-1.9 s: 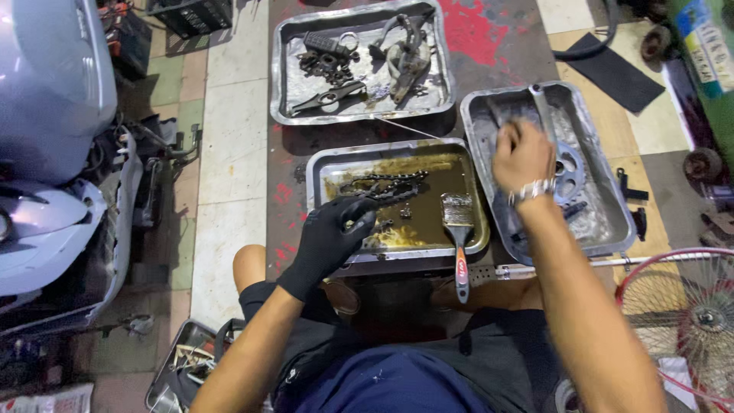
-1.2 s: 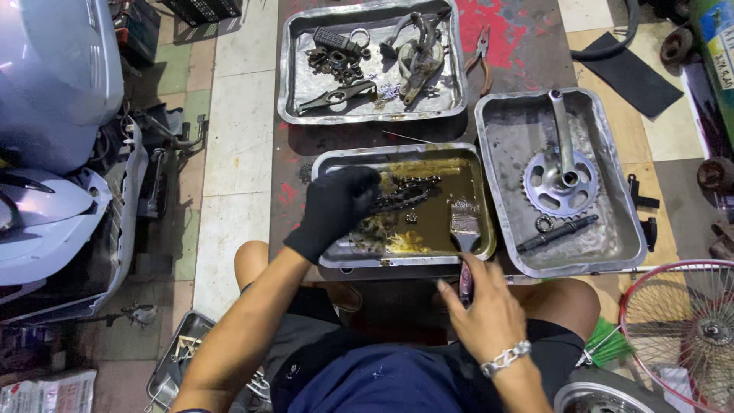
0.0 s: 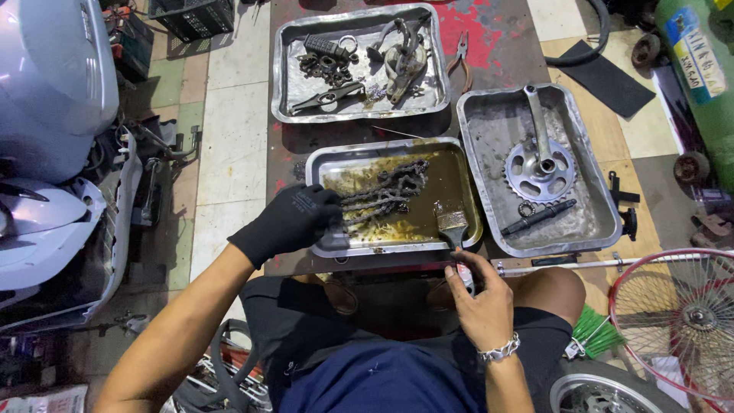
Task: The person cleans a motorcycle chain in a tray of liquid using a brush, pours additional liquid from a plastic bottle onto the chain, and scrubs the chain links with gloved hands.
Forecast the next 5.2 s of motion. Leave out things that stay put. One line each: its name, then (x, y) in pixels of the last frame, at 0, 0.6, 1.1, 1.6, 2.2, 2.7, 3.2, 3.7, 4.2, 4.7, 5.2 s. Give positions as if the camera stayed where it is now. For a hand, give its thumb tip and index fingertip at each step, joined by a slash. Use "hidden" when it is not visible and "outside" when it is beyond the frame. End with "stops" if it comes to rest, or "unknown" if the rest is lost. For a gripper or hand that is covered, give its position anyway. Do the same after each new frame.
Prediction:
metal roller chain: (384, 192) (402, 190) (389, 194) (386, 196) (398, 191) (384, 191) (366, 198) (367, 195) (377, 192) (362, 199) (362, 199)
left hand: (325, 226)/(339, 215) (397, 211)/(388, 194) (358, 215)/(352, 209) (352, 212)/(346, 207) (373, 229)/(382, 215) (375, 186)/(366, 176) (331, 186)/(318, 204) (335, 240)/(331, 254) (368, 183)/(363, 178) (300, 180)/(294, 181) (320, 235)/(304, 203)
right hand: (449, 268)/(460, 251) (450, 269)/(459, 252) (448, 269)/(456, 253) (442, 269)/(451, 253) (445, 272)/(453, 254) (444, 271)/(452, 254) (445, 272)/(454, 254) (437, 271)/(445, 253) (438, 272)/(446, 254) (434, 276)/(441, 257) (423, 265)/(425, 250)

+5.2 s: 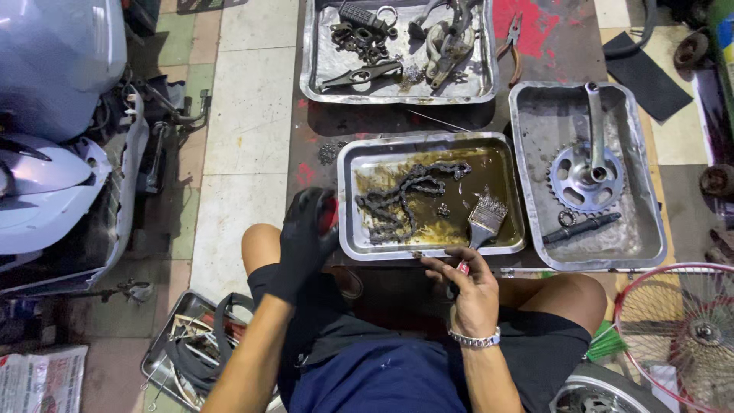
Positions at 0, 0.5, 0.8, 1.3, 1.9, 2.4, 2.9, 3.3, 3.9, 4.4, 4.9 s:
metal roller chain: (404, 197) (404, 197) (404, 197) (404, 197) (403, 192) (397, 200) (405, 198) (414, 192) (409, 193) (414, 202) (421, 201)
paintbrush with red and black handle: (476, 241) (474, 238) (474, 236) (472, 240) (460, 245) (468, 244) (477, 244) stops
left hand: (342, 226)/(327, 190) (341, 211)/(332, 189) (379, 245)/(338, 202) (306, 201)/(297, 195) (369, 188)/(361, 183) (351, 233)/(340, 228) (380, 210)/(385, 197) (396, 223)/(395, 212) (400, 227)/(377, 222) (392, 212)/(393, 199) (396, 216)/(399, 215)
right hand: (448, 265)/(450, 249) (448, 264)/(453, 249) (448, 263)/(451, 245) (449, 267)/(450, 249) (454, 282)/(471, 236) (462, 272)/(479, 235) (467, 273)/(482, 238) (466, 270)/(479, 236) (466, 272)/(481, 238) (464, 270)/(477, 237) (466, 269)/(484, 233)

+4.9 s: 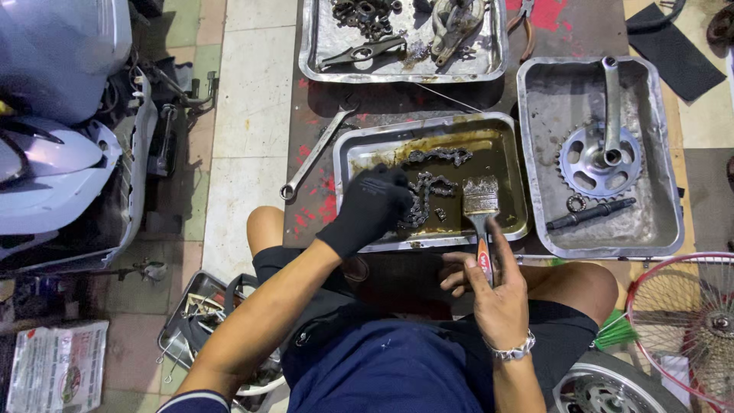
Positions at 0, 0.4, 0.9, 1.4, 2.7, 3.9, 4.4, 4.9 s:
metal roller chain: (427, 187) (416, 188) (414, 191) (416, 189) (453, 188) (438, 198) (430, 201) (429, 198)
paintbrush with red and black handle: (482, 228) (489, 226) (485, 226) (488, 226) (504, 233) (504, 234) stops
left hand: (399, 202)/(403, 201) (417, 217)/(383, 185) (389, 219)/(389, 184) (406, 211)/(389, 181) (417, 181)/(415, 170) (440, 185)/(447, 177) (457, 178)/(462, 172) (438, 169)/(442, 163)
right hand: (470, 257)/(491, 220) (477, 256)/(489, 233) (472, 256)/(486, 232) (476, 256)/(487, 232) (491, 263)/(503, 239) (490, 267)/(504, 244) stops

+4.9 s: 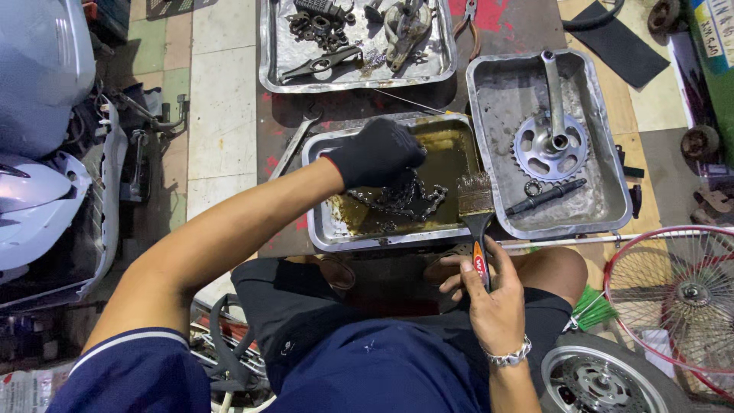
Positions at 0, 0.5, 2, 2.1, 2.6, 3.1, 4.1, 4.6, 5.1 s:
metal roller chain: (404, 197) (418, 187) (391, 197) (394, 199) (388, 193) (393, 189) (386, 181) (391, 181) (395, 175)
paintbrush with red and black handle: (477, 228) (478, 228) (477, 231) (478, 229) (469, 228) (462, 225) (461, 206) (460, 209) (483, 219)
left hand: (408, 168)/(412, 163) (400, 183)/(392, 173) (418, 181)/(415, 173) (412, 180)/(407, 177) (401, 161)/(412, 161) (394, 169)/(391, 157) (364, 163)/(365, 160) (376, 113)/(375, 104) (434, 139)/(433, 128)
right hand: (466, 260)/(479, 235) (466, 260)/(479, 235) (465, 262)/(479, 237) (466, 261)/(478, 235) (458, 257)/(470, 232) (451, 256)/(464, 232) (447, 236)/(455, 217) (448, 235)/(456, 218) (469, 248)/(479, 228)

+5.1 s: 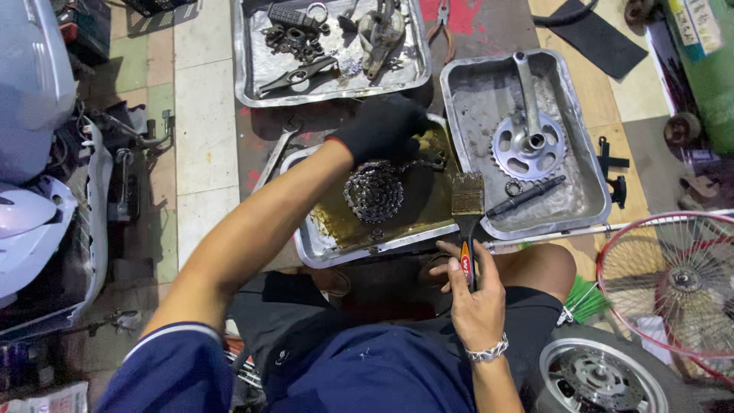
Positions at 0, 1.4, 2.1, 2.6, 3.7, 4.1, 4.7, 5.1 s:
paintbrush with red and black handle: (467, 228) (459, 232) (396, 215) (327, 222) (297, 210) stops
clear plastic bottle: hidden hidden hidden hidden hidden (496, 301) (424, 327) (432, 302)
red bottle cap: hidden hidden hidden hidden hidden (498, 285) (381, 332) (363, 269)
left hand: (416, 149)/(414, 138) (375, 220)/(370, 212) (330, 225)/(320, 218) (322, 224)/(309, 232) (432, 287)/(437, 280) (488, 318)/(488, 268) (377, 336)/(385, 311) (379, 274)/(363, 278)
right hand: (454, 258)/(464, 237) (451, 262)/(453, 245) (406, 236)/(407, 223) (314, 290)/(329, 257) (531, 204)/(535, 198) (486, 294)/(503, 274) (427, 365)/(406, 288) (405, 319)/(419, 261)

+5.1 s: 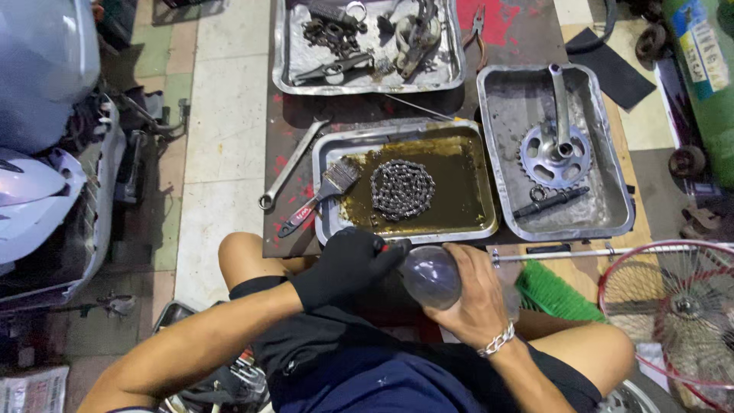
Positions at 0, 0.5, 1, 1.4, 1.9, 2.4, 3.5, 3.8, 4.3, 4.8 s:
paintbrush with red and black handle: (320, 196) (320, 196) (320, 196) hidden hidden hidden hidden hidden (349, 195) (338, 168)
clear plastic bottle: (456, 285) (476, 265) (495, 251) (509, 239) (529, 224) (556, 202) (570, 157) (570, 202) (501, 256) (467, 282)
red bottle cap: (388, 249) (396, 226) (391, 201) (388, 196) (369, 187) (354, 180) (376, 181) (382, 182) (364, 192) (348, 201)
left hand: (405, 255)/(385, 259) (396, 243)/(412, 215) (375, 221)/(400, 179) (381, 200)/(394, 183) (392, 173)/(394, 175) (361, 148)/(364, 166) (364, 166)/(371, 152) (375, 173)/(378, 164) (354, 192)/(359, 173) (344, 208)/(346, 193)
right hand: (427, 300)/(448, 243) (442, 281)/(469, 221) (448, 263)/(477, 193) (454, 259)/(474, 181) (464, 243)/(482, 162) (489, 221)/(484, 157) (467, 163)/(466, 128) (492, 207)/(493, 150) (473, 279)/(508, 207) (438, 299)/(473, 233)

